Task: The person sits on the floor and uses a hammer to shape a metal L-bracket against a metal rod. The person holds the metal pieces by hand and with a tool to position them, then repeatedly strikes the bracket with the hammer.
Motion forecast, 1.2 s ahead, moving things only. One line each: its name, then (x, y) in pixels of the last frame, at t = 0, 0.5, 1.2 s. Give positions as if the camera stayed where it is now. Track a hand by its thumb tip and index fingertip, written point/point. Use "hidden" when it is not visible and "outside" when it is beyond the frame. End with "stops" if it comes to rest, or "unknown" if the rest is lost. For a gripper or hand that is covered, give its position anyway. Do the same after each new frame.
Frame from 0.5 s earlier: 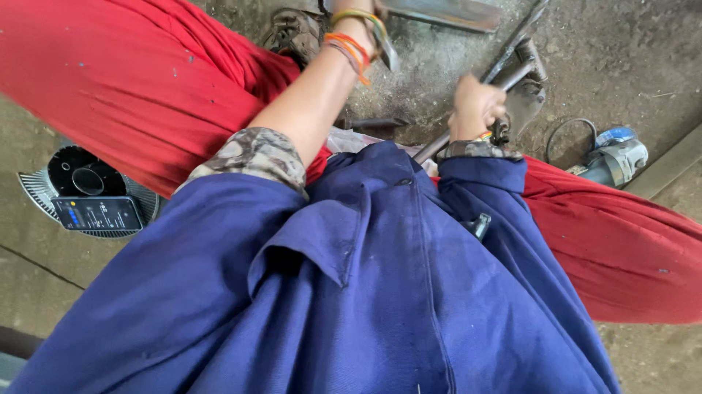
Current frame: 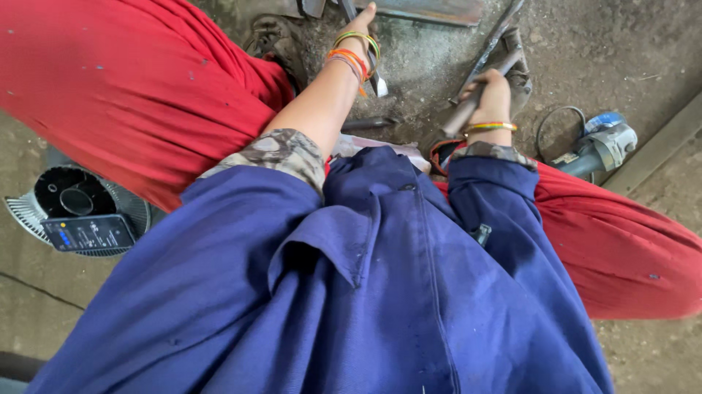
hammer with metal pipe handle: (483, 93) (517, 83) (521, 12)
dark metal bar tool: (362, 42) (375, 22) (391, 18)
left hand: (372, 3)/(369, 24) (384, 12)/(384, 23) (408, 22)/(402, 42)
right hand: (479, 73)/(478, 79) (521, 68)/(516, 70) outside

